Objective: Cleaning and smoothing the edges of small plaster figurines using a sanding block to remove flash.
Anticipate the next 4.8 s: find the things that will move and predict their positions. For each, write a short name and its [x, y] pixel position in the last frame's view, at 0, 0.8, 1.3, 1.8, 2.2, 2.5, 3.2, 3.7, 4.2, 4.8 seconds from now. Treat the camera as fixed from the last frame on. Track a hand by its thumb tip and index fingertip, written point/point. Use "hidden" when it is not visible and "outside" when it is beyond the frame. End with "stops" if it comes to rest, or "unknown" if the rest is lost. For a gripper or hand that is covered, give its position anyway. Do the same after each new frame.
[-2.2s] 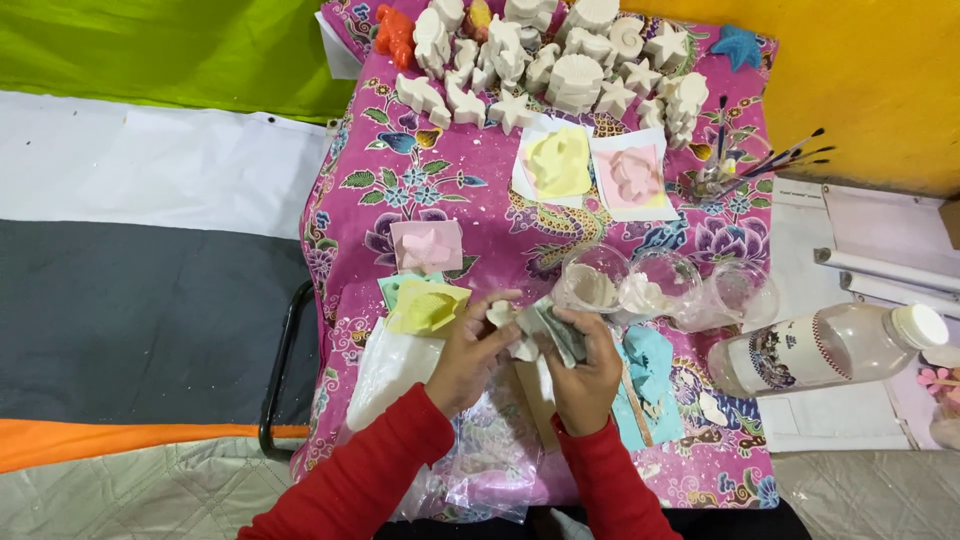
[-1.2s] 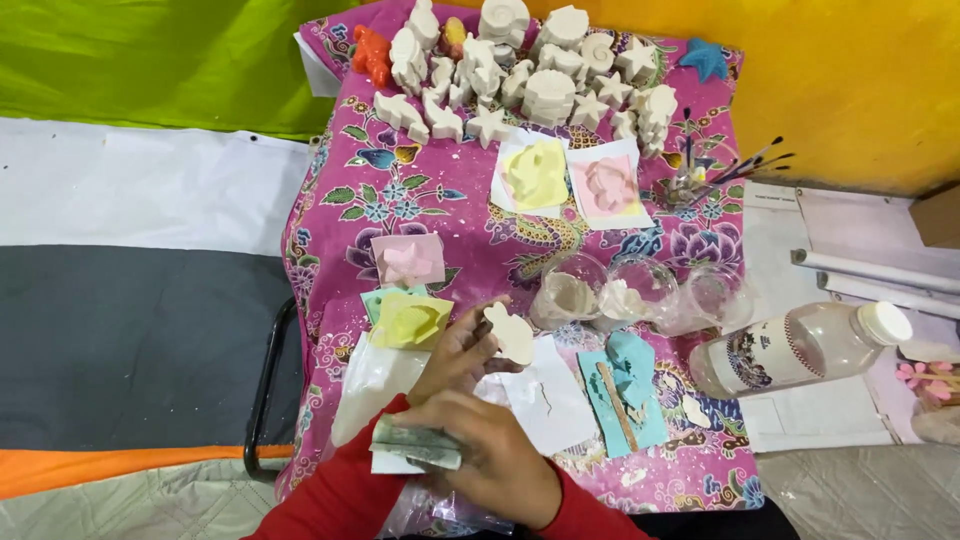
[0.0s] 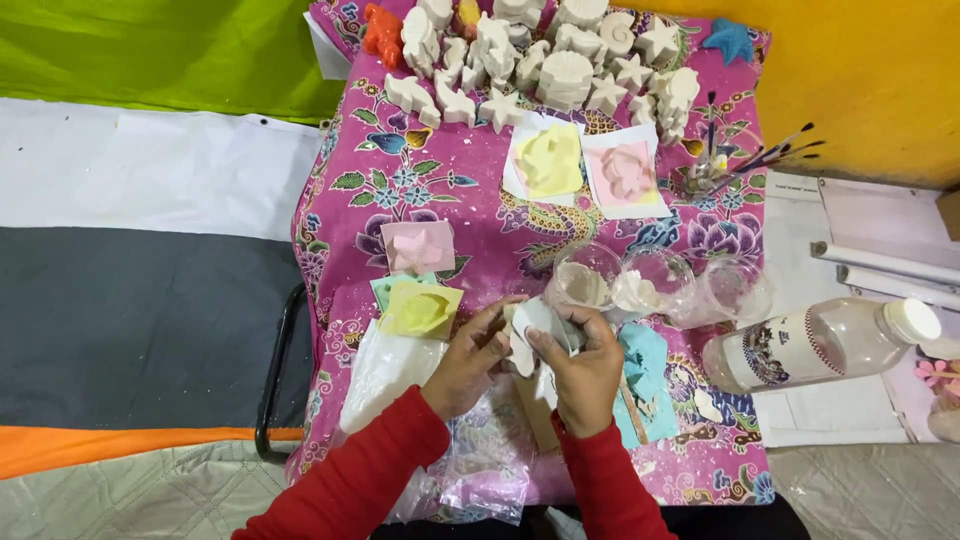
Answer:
small white plaster figurine: [518, 345] [522, 353] [523, 356] [520, 350] [518, 347] [514, 336] [513, 332] [511, 335] [506, 308] [521, 339]
gray sanding block: [547, 327] [546, 327] [543, 319] [550, 332] [543, 307] [551, 319] [533, 308] [534, 311] [531, 344] [559, 306]
left hand: [502, 333]/[519, 299] [511, 336]/[528, 312] [518, 337]/[532, 315] [516, 347]/[532, 308] [514, 344]/[532, 319] [503, 338]/[521, 291] [497, 323]/[509, 291] [503, 321]/[514, 287] [497, 314]/[502, 281] [502, 320]/[533, 315]
right hand: [528, 327]/[555, 307] [530, 330]/[561, 314] [526, 321]/[560, 305] [532, 336]/[560, 325] [531, 307]/[560, 298] [538, 319]/[565, 308] [525, 307]/[554, 304] [518, 308]/[552, 301] [521, 349]/[548, 337] [551, 308]/[576, 299]

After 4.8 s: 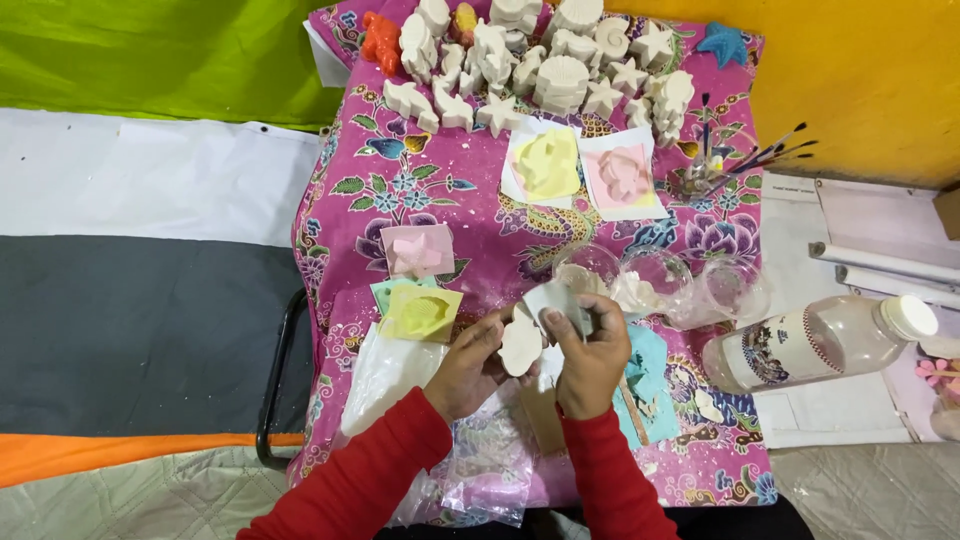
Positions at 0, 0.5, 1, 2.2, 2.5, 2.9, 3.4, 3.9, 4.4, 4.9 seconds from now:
gray sanding block: [558, 309] [534, 333] [535, 308] [544, 350] [536, 347] [572, 350] [539, 352] [546, 329] stops
left hand: [501, 324]/[532, 318] [514, 327]/[523, 296] [507, 324]/[525, 314] [513, 328]/[538, 308] [520, 348]/[533, 325] [514, 336]/[538, 307] [517, 338]/[539, 314] [526, 367]/[538, 320] [531, 367]/[535, 315] [532, 373]/[543, 320]
right hand: [549, 311]/[574, 302] [526, 341]/[551, 326] [518, 307]/[544, 301] [541, 352]/[539, 338] [542, 347]/[535, 335] [568, 359]/[584, 333] [554, 351]/[535, 335] [538, 333]/[560, 305] stops

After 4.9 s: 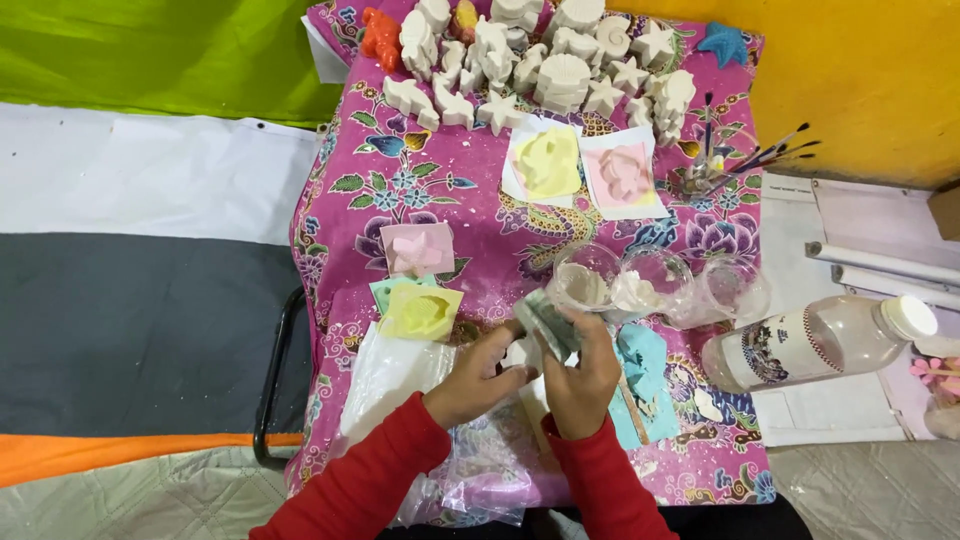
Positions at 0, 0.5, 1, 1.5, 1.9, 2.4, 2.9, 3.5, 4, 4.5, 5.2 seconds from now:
small white plaster figurine: [521, 354] [514, 351] [507, 346] [514, 351] [517, 340] [539, 344] [523, 319] [521, 312] [519, 303] [535, 307] [532, 303]
gray sanding block: [547, 326] [552, 321] [564, 333] [563, 312] [610, 307] [600, 332] [613, 348] [551, 351] [585, 331] [576, 317] [581, 345]
left hand: [531, 372]/[543, 319] [517, 360]/[536, 324] [504, 357]/[530, 311] [512, 360]/[535, 316] [515, 353]/[545, 305] [545, 366]/[555, 322] [518, 325]/[543, 299] [502, 295]/[538, 299] [505, 296]/[521, 259] [534, 317]/[532, 267] [526, 310]/[526, 264]
right hand: [540, 328]/[563, 309] [539, 326]/[567, 303] [555, 333]/[565, 320] [552, 311]/[572, 292] [594, 309]/[635, 285] [587, 349]/[620, 312] [597, 356]/[633, 328] [545, 357]/[559, 342] [575, 334]/[601, 306] [560, 323]/[624, 293] [561, 349]/[615, 312]

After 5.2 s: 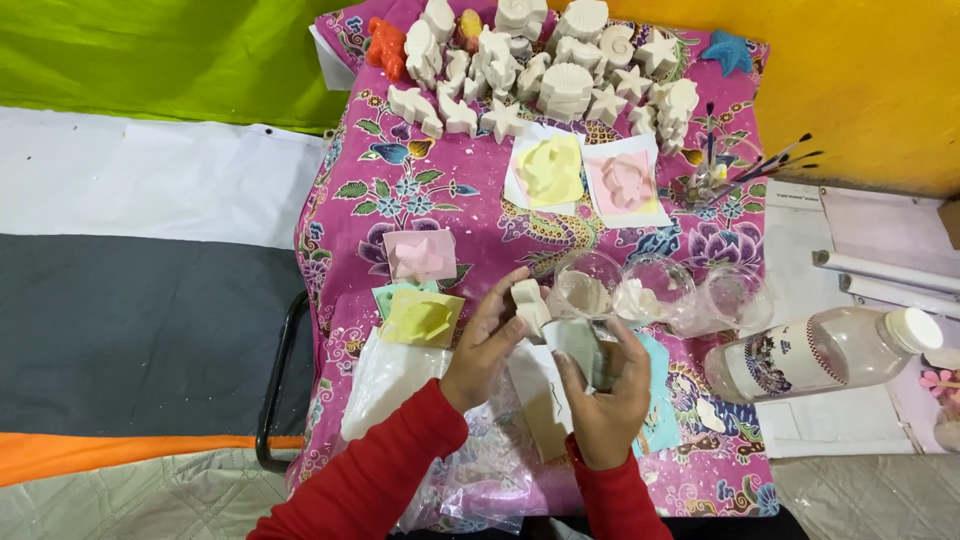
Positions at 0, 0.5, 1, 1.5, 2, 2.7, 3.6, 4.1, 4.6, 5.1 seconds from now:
small white plaster figurine: [531, 309] [540, 325] [518, 321] [517, 325] [509, 313] [510, 305] [529, 343] [527, 345] [528, 348] [525, 356]
gray sanding block: [579, 353] [585, 311] [562, 305] [576, 310] [529, 338] [540, 335] [558, 343] [560, 358] [564, 362] [563, 336]
left hand: [525, 317]/[527, 271] [525, 328]/[537, 281] [504, 295]/[535, 269] [501, 295]/[538, 281] [500, 296]/[524, 285] [510, 300]/[517, 285] [536, 319]/[549, 303] [533, 318]/[553, 301] [531, 324]/[553, 309] [522, 332]/[543, 309]
right hand: [560, 356]/[613, 320] [568, 315]/[617, 281] [548, 306]/[571, 285] [562, 305]/[584, 288] [516, 344]/[538, 320] [530, 333]/[558, 313] [542, 346]/[562, 323] [541, 364]/[556, 343] [550, 368]/[558, 349] [550, 333]/[562, 316]

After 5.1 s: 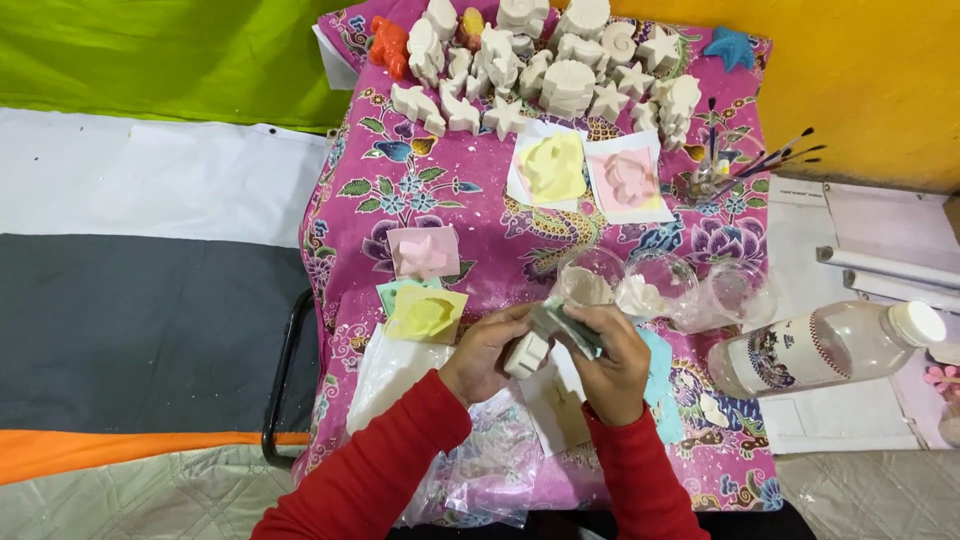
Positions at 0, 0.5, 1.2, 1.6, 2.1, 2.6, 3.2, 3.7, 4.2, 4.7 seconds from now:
small white plaster figurine: [530, 351] [529, 349] [526, 348] [527, 348] [523, 352] [526, 352] [529, 343] [514, 333] [503, 334] [509, 343]
gray sanding block: [567, 330] [566, 347] [572, 334] [572, 336] [592, 328] [575, 353] [601, 355] [578, 341] [522, 354] [552, 323]
left hand: [526, 327]/[547, 304] [536, 313]/[559, 297] [530, 318]/[547, 302] [532, 318]/[542, 310] [534, 320]/[542, 315] [544, 362]/[530, 325] [541, 355]/[526, 324] [514, 309]/[521, 298] [504, 301]/[509, 305] [511, 309]/[512, 313]
right hand: [554, 327]/[566, 310] [552, 353]/[559, 336] [568, 327]/[569, 317] [566, 329]/[563, 318] [584, 329]/[601, 314] [567, 361]/[581, 334] [588, 365]/[614, 333] [566, 354]/[587, 330] [516, 359]/[523, 336] [540, 326]/[551, 321]

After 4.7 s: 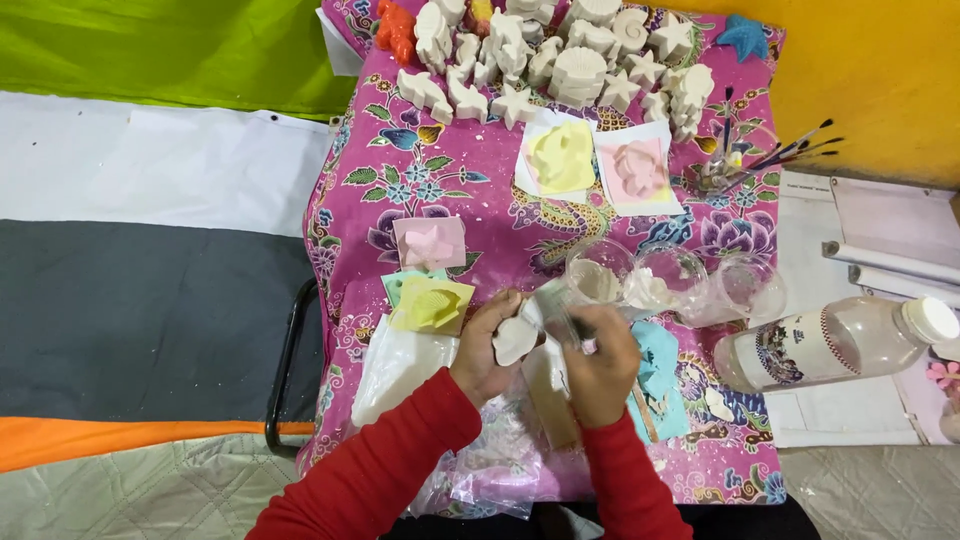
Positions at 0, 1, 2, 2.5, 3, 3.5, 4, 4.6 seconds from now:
small white plaster figurine: [516, 336] [518, 337] [516, 331] [520, 308] [552, 326] [556, 321] [544, 299] [537, 288]
gray sanding block: [561, 316] [565, 329] [547, 342] [545, 337] [597, 300] [605, 309] [589, 376] [636, 383]
left hand: [519, 301]/[520, 305] [521, 299]/[532, 303] [526, 293]/[548, 289] [512, 286]/[529, 276] [542, 306]/[559, 303] [549, 316]/[565, 296] [533, 299]/[543, 261] [523, 284]/[535, 251]
right hand: [549, 319]/[561, 314] [568, 337]/[568, 332] [548, 355]/[560, 328] [557, 354]/[545, 333] [577, 326]/[589, 291] [609, 338]/[625, 311] [590, 390]/[581, 378] [656, 396]/[658, 380]

